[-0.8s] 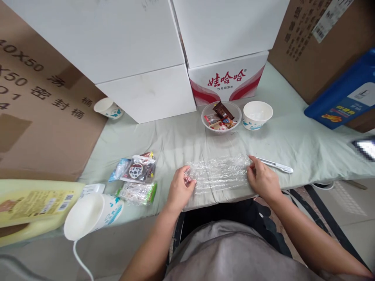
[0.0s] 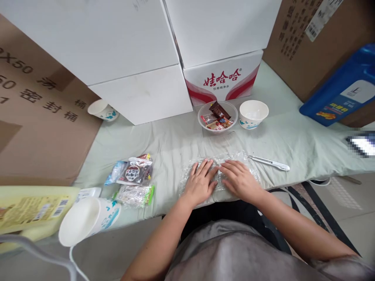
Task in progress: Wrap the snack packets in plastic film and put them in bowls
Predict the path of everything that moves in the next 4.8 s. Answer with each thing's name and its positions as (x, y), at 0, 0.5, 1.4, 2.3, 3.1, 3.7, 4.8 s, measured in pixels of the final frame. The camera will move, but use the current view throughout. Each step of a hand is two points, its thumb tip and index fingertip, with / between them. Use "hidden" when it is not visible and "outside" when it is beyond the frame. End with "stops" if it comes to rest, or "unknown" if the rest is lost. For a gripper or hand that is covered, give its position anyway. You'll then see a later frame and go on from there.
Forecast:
clear plastic film sheet: (218, 172) (216, 174) (217, 173) (221, 177) (214, 162) (216, 166) (212, 159)
left hand: (216, 181)/(219, 167) (192, 197)/(193, 182) (186, 171)/(188, 170) (237, 202)/(238, 184) (216, 178)/(207, 159) (209, 159)/(211, 157) (200, 149)/(196, 148)
right hand: (225, 178)/(221, 167) (244, 194)/(240, 177) (244, 164)/(245, 165) (246, 198)/(245, 191) (216, 159)/(213, 146) (214, 159)/(213, 148) (218, 163)/(213, 158)

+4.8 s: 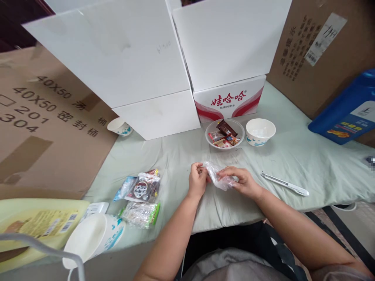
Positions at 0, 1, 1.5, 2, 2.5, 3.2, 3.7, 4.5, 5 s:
clear plastic film sheet: (219, 178) (221, 179) (222, 177) (256, 125) (261, 129) (261, 129) hidden hidden hidden
white utility knife: (285, 184) (285, 184) (285, 184) (285, 184) (274, 180) (259, 180) (245, 172) (283, 167) (283, 167)
dark brown and red snack packet: (144, 189) (144, 189) (144, 189) (144, 189) (144, 189) (177, 167) (222, 181) (223, 179) (222, 176)
clear plastic film sheet: hidden hidden hidden hidden hidden (178, 167) (222, 182) (223, 181) (219, 175)
left hand: (208, 166)/(203, 164) (221, 177)/(219, 173) (221, 177)/(216, 168) (220, 175)/(217, 171) (220, 177)/(220, 174) (181, 168)/(179, 165) (206, 177)/(206, 172) (213, 174)/(214, 177) (204, 167)/(202, 170)
right hand: (226, 183)/(220, 177) (219, 176)/(222, 177) (223, 170)/(223, 166) (263, 119)/(262, 122) (276, 178)/(277, 171) (267, 183)/(261, 177) (253, 178)/(245, 170) (232, 183)/(226, 168) (232, 166)/(231, 167)

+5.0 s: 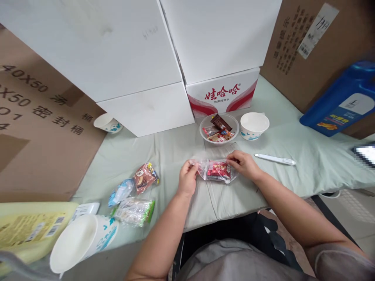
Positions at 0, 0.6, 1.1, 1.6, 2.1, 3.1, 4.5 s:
dark brown and red snack packet: (217, 171) (218, 172) (217, 185) (231, 115) (220, 118) (223, 120) (223, 120)
clear plastic film sheet: (214, 169) (221, 166) (226, 163) (224, 172) (221, 170) (231, 178) (225, 176)
left hand: (199, 163)/(197, 165) (210, 171)/(211, 163) (204, 167)/(207, 163) (207, 173)/(209, 169) (211, 174)/(210, 167) (209, 190)/(205, 189) (201, 175)/(191, 172)
right hand: (227, 160)/(226, 162) (221, 168)/(219, 161) (220, 191)/(216, 179) (232, 119)/(230, 111) (221, 121)/(221, 111) (254, 200)/(253, 189) (255, 167)/(253, 163)

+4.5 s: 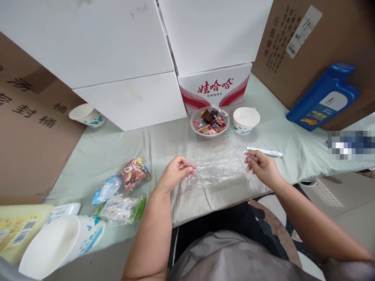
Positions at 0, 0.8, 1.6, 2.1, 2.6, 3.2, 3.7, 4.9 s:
clear plastic film sheet: (219, 168) (218, 170) (217, 169) (217, 174) (218, 174) (216, 181) (215, 178) (221, 188)
left hand: (195, 168)/(185, 166) (189, 168)/(188, 169) (197, 166)/(198, 160) (211, 191)/(213, 166) (208, 182)/(206, 172) (188, 191)/(188, 187) (186, 179)/(183, 172) (189, 186)/(184, 187)
right hand: (247, 159)/(245, 155) (249, 165)/(248, 168) (240, 154)/(240, 151) (227, 167)/(225, 156) (230, 186)/(232, 160) (254, 183)/(247, 182) (246, 167)/(244, 164) (255, 175)/(251, 175)

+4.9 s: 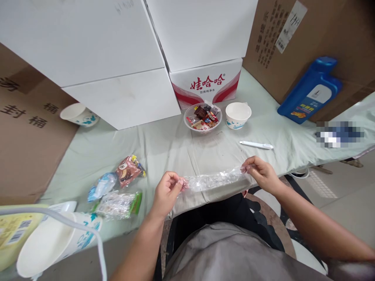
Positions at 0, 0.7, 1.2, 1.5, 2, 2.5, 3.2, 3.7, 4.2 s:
clear plastic film sheet: (214, 180) (216, 182) (218, 178) (216, 177) (213, 176) (214, 175) (214, 175) (220, 178) (209, 167)
left hand: (183, 179)/(178, 181) (186, 180)/(188, 180) (189, 190)/(191, 191) (190, 184)/(190, 189) (185, 178)/(185, 180) (209, 184)/(209, 174) (206, 190)/(202, 173) (207, 182)/(219, 173) (208, 191)/(209, 168)
right hand: (246, 167)/(243, 167) (245, 169)/(241, 167) (250, 177)/(244, 179) (241, 162)/(239, 163) (239, 160)/(238, 161) (225, 173)/(225, 161) (233, 188)/(236, 162) (246, 202)/(241, 205) (207, 156)/(203, 151)

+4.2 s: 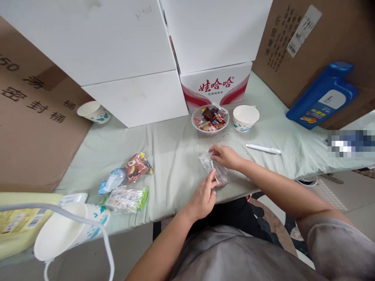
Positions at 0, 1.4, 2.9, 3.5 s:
clear plastic film sheet: (214, 169) (208, 169) (213, 165) (220, 147)
left hand: (213, 192)/(214, 169) (204, 174)/(206, 170) (210, 169)/(212, 168) (201, 166)/(205, 166)
right hand: (213, 157)/(209, 152) (212, 191)/(208, 183) (211, 158)/(213, 157) (222, 147)/(215, 149)

